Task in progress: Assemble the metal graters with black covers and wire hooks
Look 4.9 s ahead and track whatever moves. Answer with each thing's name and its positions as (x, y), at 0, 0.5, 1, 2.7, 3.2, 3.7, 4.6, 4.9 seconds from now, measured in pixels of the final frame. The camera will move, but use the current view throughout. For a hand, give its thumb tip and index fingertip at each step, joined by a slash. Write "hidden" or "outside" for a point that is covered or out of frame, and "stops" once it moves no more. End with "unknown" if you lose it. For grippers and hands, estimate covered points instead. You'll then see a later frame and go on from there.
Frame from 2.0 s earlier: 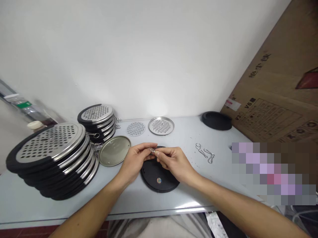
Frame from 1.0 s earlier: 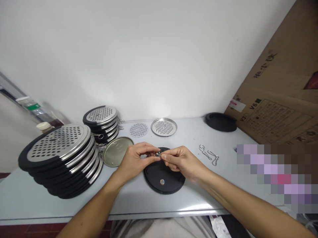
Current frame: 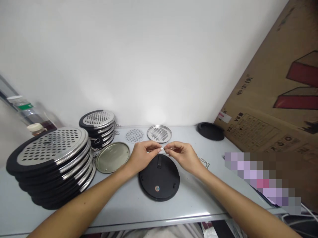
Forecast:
assembled metal grater with black cover: (159, 177) (159, 182) (159, 182) (164, 186) (150, 156) (97, 109) (95, 115) (95, 115)
wire hook: (162, 149) (157, 155) (157, 155) (161, 159) hidden hidden hidden hidden
round solid metal tray: (113, 157) (113, 157) (113, 157) (113, 157) (113, 157) (113, 157) (112, 156) (123, 166)
left hand: (161, 150)/(163, 148) (154, 155)/(158, 154) (154, 157)/(159, 156) (168, 221)/(163, 178) (145, 139)/(144, 139) (86, 104)/(84, 107) (126, 164)/(125, 161) (135, 179)/(139, 178)
right hand: (165, 151)/(164, 150) (163, 156)/(157, 156) (163, 157)/(155, 155) (165, 157)/(163, 157) (167, 154)/(167, 157) (167, 156)/(164, 156) (167, 156)/(165, 156) (169, 153)/(167, 153)

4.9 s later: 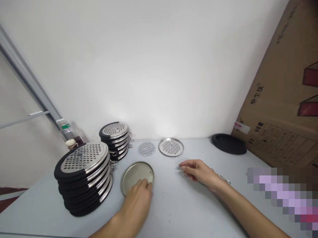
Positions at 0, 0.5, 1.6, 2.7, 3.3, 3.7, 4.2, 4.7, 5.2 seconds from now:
round solid metal tray: (137, 179) (177, 197) stops
thin perforated metal disc: (147, 149) (147, 149) (150, 152) (150, 154) (150, 153) (151, 153) (172, 178) (178, 191) (180, 196)
left hand: (149, 193)/(152, 193) (167, 167)/(165, 160) (149, 153)/(148, 151) (145, 153)/(145, 154) (156, 161)/(149, 143) (156, 162)/(151, 143) (174, 193)/(173, 155) (181, 214)/(183, 180) (186, 217)/(187, 182)
right hand: (182, 167)/(180, 167) (183, 170)/(181, 170) (183, 171)/(181, 170) (183, 170)/(181, 170) (183, 170)/(181, 170) (183, 170)/(181, 170) (184, 170)/(181, 170) (183, 172)/(181, 170) (185, 175)/(181, 171)

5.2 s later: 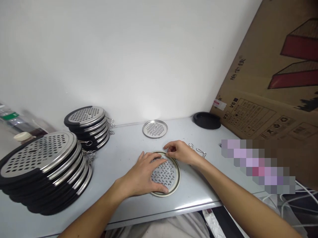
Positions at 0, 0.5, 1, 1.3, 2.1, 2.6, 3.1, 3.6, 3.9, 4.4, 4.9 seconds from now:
round solid metal tray: (162, 175) (162, 175) (161, 174) (160, 173) (159, 173) (152, 170) (150, 171) (150, 171) (150, 171) hidden hidden
thin perforated metal disc: (161, 174) (161, 174) (159, 172) (159, 173) (157, 173) (151, 169) (150, 170) (150, 170) hidden hidden hidden
perforated metal lid: (155, 129) (155, 129) (155, 129) (155, 129) (155, 129) (155, 129) (154, 129) (155, 136) (154, 162) (151, 168) (151, 168)
left hand: (167, 190)/(169, 160) (158, 191)/(165, 168) (153, 178)/(157, 152) (143, 162)/(148, 160) (143, 163)/(151, 161) (137, 159)/(145, 158) (133, 152)/(137, 148) (132, 147)/(134, 135) (139, 158)/(140, 148) (139, 162)/(139, 156) (137, 163)/(139, 157)
right hand: (167, 154)/(164, 150) (167, 153)/(164, 150) (167, 151)/(164, 148) (163, 159)/(159, 152) (161, 186)/(156, 162) (163, 167)/(160, 152) (164, 135)/(162, 137) (169, 136)/(171, 134) (166, 149)/(165, 145) (161, 156)/(162, 157) (161, 157)/(158, 151)

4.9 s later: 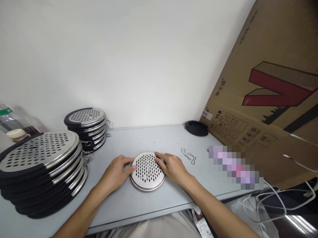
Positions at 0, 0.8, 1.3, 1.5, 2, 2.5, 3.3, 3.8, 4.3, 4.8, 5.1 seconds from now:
perforated metal lid: (148, 170) (148, 170) (142, 173) (141, 172) (142, 170) (140, 170) (137, 167) (144, 168) (147, 168) stops
round black cover: (197, 128) (197, 128) (196, 126) (195, 129) (189, 130) (170, 156) (167, 157) (156, 167) stops
left hand: (135, 165)/(136, 159) (140, 176)/(143, 158) (135, 190)/(141, 164) (133, 190)/(140, 164) (137, 193)/(139, 162) (139, 194)/(136, 160) (135, 189)/(133, 158) (143, 193)/(141, 159) (137, 182)/(136, 156) (140, 181)/(138, 156) (139, 181)/(138, 155)
right hand: (157, 159)/(154, 154) (159, 156)/(157, 150) (194, 123)/(196, 120) (194, 124)/(196, 121) (196, 124)/(195, 118) (181, 148)/(178, 142) (174, 155)/(175, 144) (164, 184)/(161, 155) (166, 184)/(162, 154) (164, 184)/(160, 154) (161, 191)/(159, 156)

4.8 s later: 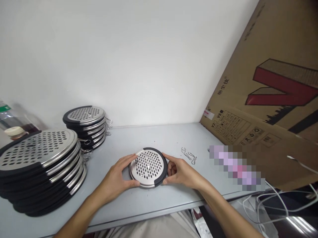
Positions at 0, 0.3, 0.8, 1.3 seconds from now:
round black cover: (156, 167) (157, 168) (159, 156) (142, 173)
left hand: (139, 181)/(138, 155) (138, 180)/(138, 155) (130, 167)/(130, 149) (135, 169)/(133, 149)
right hand: (163, 184)/(160, 153) (160, 191)/(159, 155) (157, 183)/(153, 164) (160, 171)/(158, 152)

